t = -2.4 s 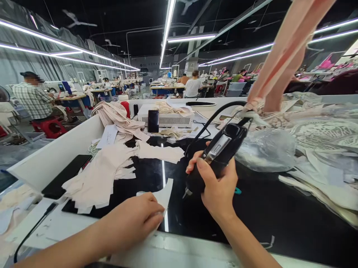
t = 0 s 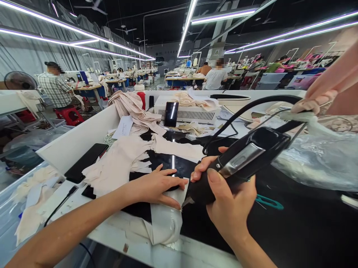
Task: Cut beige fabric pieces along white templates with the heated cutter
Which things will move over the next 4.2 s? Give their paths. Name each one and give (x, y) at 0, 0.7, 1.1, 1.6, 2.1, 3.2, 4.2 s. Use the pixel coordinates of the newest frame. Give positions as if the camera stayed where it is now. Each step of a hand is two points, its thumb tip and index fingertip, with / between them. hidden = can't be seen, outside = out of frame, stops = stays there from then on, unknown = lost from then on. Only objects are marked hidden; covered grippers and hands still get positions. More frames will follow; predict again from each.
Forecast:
black heated cutter: (238, 165) (240, 160) (240, 160) (246, 157) (248, 155) (253, 152) (226, 140)
white template with beige fabric piece: (166, 217) (165, 215) (166, 215) (175, 212) (178, 207) (179, 213) (179, 215)
left hand: (179, 210)/(186, 190) (180, 209)/(188, 192) (180, 209)/(187, 194) (168, 209)/(169, 215) (160, 197)/(174, 200) (170, 192)/(178, 192) (172, 193)/(179, 194)
right hand: (205, 163)/(215, 157) (206, 159)/(220, 152) (204, 157)/(220, 150) (207, 158)/(221, 159) (208, 159)/(219, 154) (213, 150)/(232, 143) (194, 142)/(210, 138)

